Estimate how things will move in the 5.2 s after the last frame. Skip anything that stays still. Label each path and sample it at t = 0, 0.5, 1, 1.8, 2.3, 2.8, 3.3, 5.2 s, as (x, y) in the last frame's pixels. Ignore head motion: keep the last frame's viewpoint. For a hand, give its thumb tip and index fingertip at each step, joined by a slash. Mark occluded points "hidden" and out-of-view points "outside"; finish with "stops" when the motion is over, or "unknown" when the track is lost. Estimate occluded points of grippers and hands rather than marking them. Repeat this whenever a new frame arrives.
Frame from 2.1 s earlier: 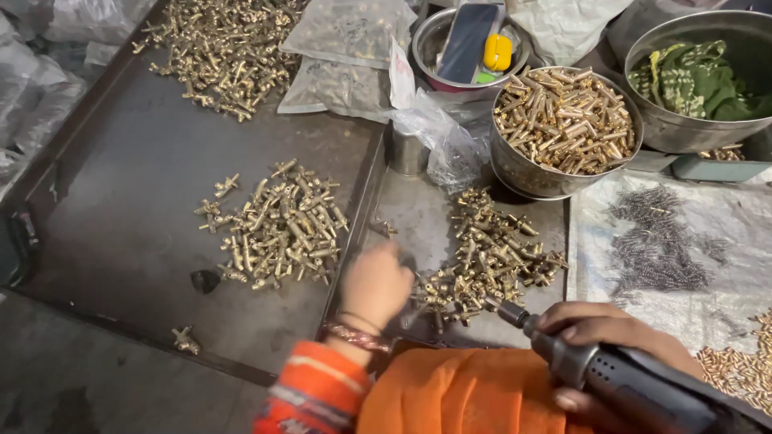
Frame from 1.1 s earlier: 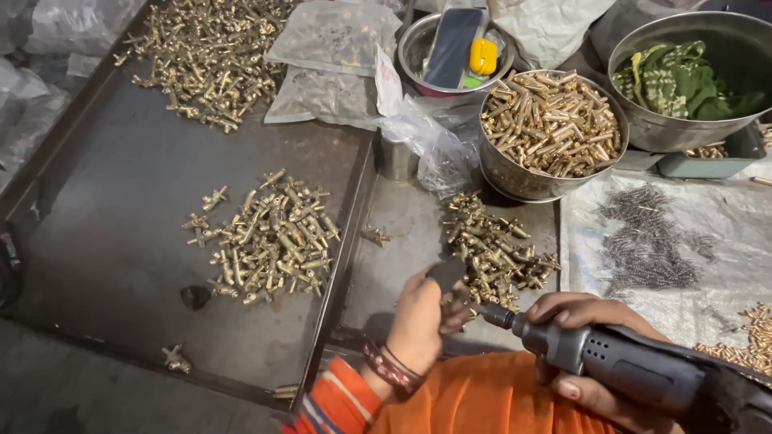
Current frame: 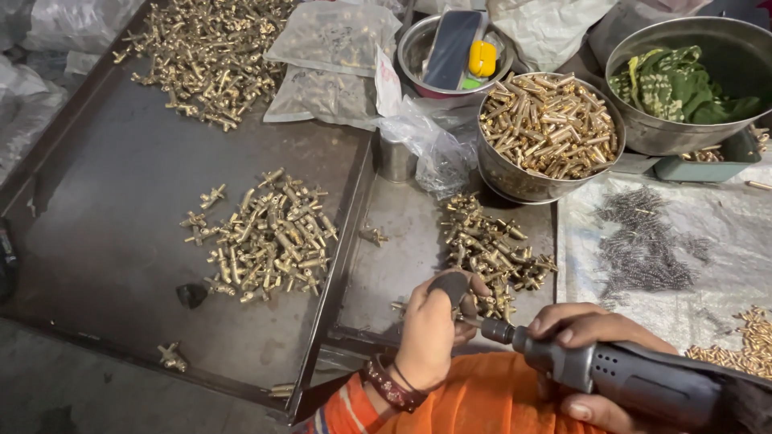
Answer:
electric screwdriver: (633, 376) (650, 355) (652, 382) (563, 375) (553, 360) (619, 397) (626, 407) (611, 408)
brass valve fitting: (458, 310) (459, 304) (470, 298) (493, 304) (487, 301) hidden hidden hidden
left hand: (453, 289)/(477, 290) (449, 259)/(485, 287) (467, 260)/(493, 271) (516, 274)/(532, 299) (481, 275)/(505, 289) (412, 312)/(419, 298) (419, 295)/(419, 280) (395, 261)/(389, 269)
right hand: (564, 399)/(561, 342) (592, 377)/(585, 316) (583, 407)/(587, 347) outside/(570, 429) outside/(565, 411) (614, 410)/(590, 381) (615, 416)/(593, 388) outside/(589, 399)

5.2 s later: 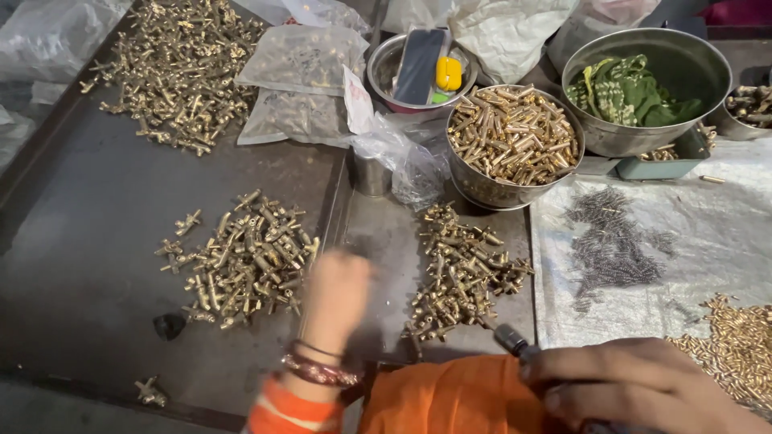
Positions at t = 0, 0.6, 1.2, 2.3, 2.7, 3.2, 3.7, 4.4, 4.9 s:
electric screwdriver: (579, 404) (590, 406) (595, 403) (632, 396) (632, 384) (619, 393) (622, 392) (626, 399) (542, 381)
brass valve fitting: hidden hidden hidden hidden hidden (416, 296) (460, 309) (461, 303) (470, 309)
left hand: (369, 272)/(365, 280) (397, 292)/(405, 270) (453, 276)/(460, 300) (454, 277)/(481, 284) (429, 280)/(445, 296) (409, 306)/(407, 290) (462, 277)/(463, 286) (456, 263)/(479, 295) (472, 279)/(494, 306)
right hand: (581, 431)/(559, 397) (580, 409)/(555, 384) (581, 402)/(560, 384) (595, 398)/(581, 366) (562, 410)/(570, 354) (547, 413)/(559, 358) (548, 413)/(558, 357) (562, 415)/(563, 366) outside/(545, 421)

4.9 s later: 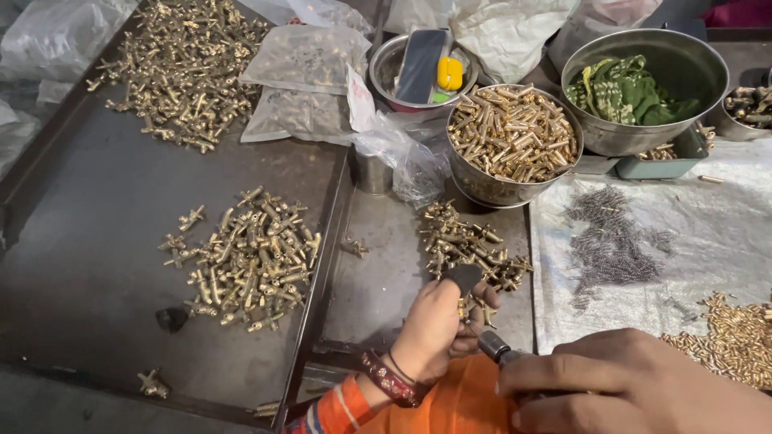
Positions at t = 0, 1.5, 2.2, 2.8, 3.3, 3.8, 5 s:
electric screwdriver: (531, 376) (630, 411) (599, 430) (614, 411) (606, 398) (622, 378) (579, 412)
brass valve fitting: hidden hidden hidden hidden (405, 311) (458, 309) (469, 313)
left hand: (467, 279)/(488, 305) (460, 273)/(486, 298) (461, 280)/(486, 300) (402, 331)/(405, 317) (396, 317)/(398, 312) (464, 273)/(481, 300) (465, 280)/(488, 299)
right hand: outside/(534, 414) (577, 421)/(573, 382) outside/(542, 408) (592, 399)/(563, 374) (589, 394)/(556, 366) (556, 405)/(560, 342) (578, 420)/(556, 399)

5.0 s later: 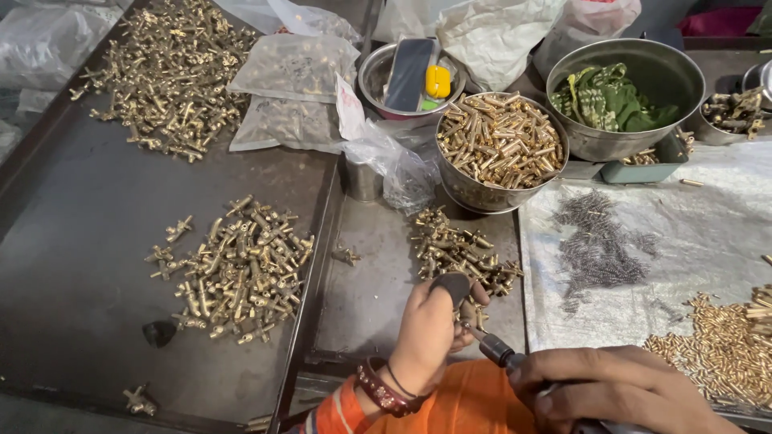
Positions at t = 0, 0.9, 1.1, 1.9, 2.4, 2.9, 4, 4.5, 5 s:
electric screwdriver: (573, 412) (558, 400) (557, 399) (606, 401) (598, 386) (617, 386) (633, 331) (626, 344) (612, 341)
brass valve fitting: hidden hidden hidden hidden (441, 313) (447, 314) hidden (356, 294) (356, 294)
left hand: (457, 283)/(480, 301) (460, 285)/(483, 305) (461, 285)/(486, 307) (408, 315)/(406, 289) (440, 287)/(447, 298) (447, 279)/(468, 307) (394, 299)/(413, 284) (423, 332)/(422, 309) (388, 305)/(395, 288)
right hand: (573, 420)/(551, 400) (564, 424)/(552, 409) (570, 423)/(553, 410) (560, 415)/(556, 372) (532, 410)/(535, 353) (547, 410)/(550, 352) (605, 350)/(585, 299) (580, 367)/(575, 306) (560, 365)/(554, 307)

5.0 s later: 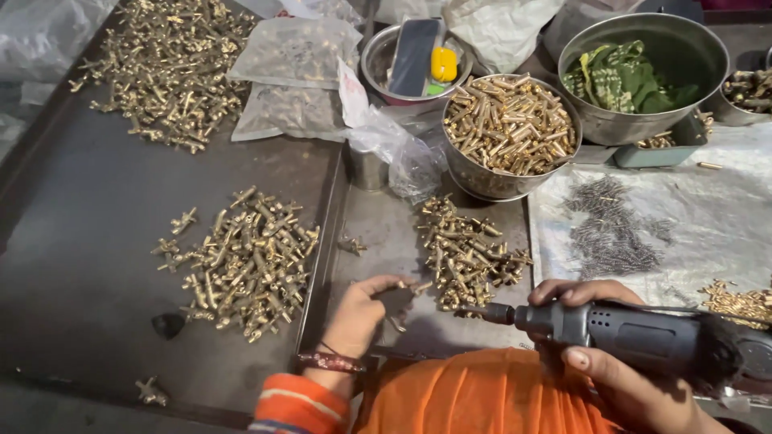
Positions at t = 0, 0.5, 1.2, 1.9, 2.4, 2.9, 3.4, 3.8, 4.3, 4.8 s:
electric screwdriver: (633, 338) (634, 354) (649, 341) (637, 313) (635, 311) (640, 316) (648, 338) (613, 367) hidden hidden
brass valve fitting: (404, 301) (435, 314) (452, 317) (453, 328) (453, 329) (455, 330) (430, 306) (436, 295) (491, 264) (500, 264)
left hand: (398, 299)/(405, 280) (442, 283)/(444, 290) (449, 278)/(486, 301) (448, 286)/(489, 297) (454, 290)/(488, 293) (454, 289)/(488, 292) (428, 273)/(458, 279) (428, 262)/(466, 266) (487, 231)/(517, 231) (493, 241)/(515, 243)
right hand: (577, 362)/(570, 302) (562, 378)/(565, 322) (605, 370)/(589, 309) (616, 319)/(578, 287) (612, 318)/(577, 284) (606, 328)/(578, 290) (583, 361)/(579, 303) (601, 375)/(573, 317) (513, 301)/(505, 267) (506, 287)/(514, 268)

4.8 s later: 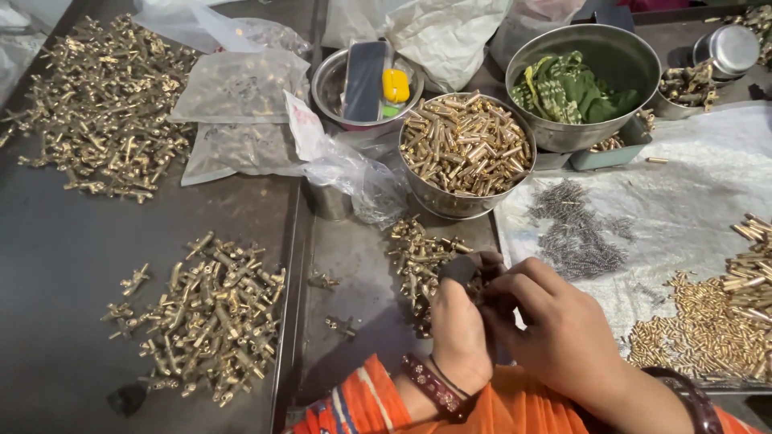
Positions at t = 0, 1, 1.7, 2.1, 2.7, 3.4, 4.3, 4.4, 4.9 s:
electric screwdriver: hidden hidden (575, 371) (573, 373) (662, 415) (682, 384) outside outside (674, 424)
brass valve fitting: (478, 289) (473, 320) (469, 318) (462, 327) (470, 330) (469, 337) (480, 352) (480, 355) hidden
left hand: (468, 264)/(491, 264) (479, 286)/(497, 274) (470, 280)/(492, 290) (465, 292)/(484, 309) (471, 294)/(504, 318) (471, 298)/(508, 320) (494, 318)/(523, 342) (495, 319)/(523, 344) (324, 304)/(318, 291)
right hand: (487, 315)/(493, 294) (498, 336)/(496, 317) (589, 370)/(574, 332) (560, 375)/(536, 324) outside/(632, 377) (651, 409)/(639, 338) outside outside outside/(631, 398)

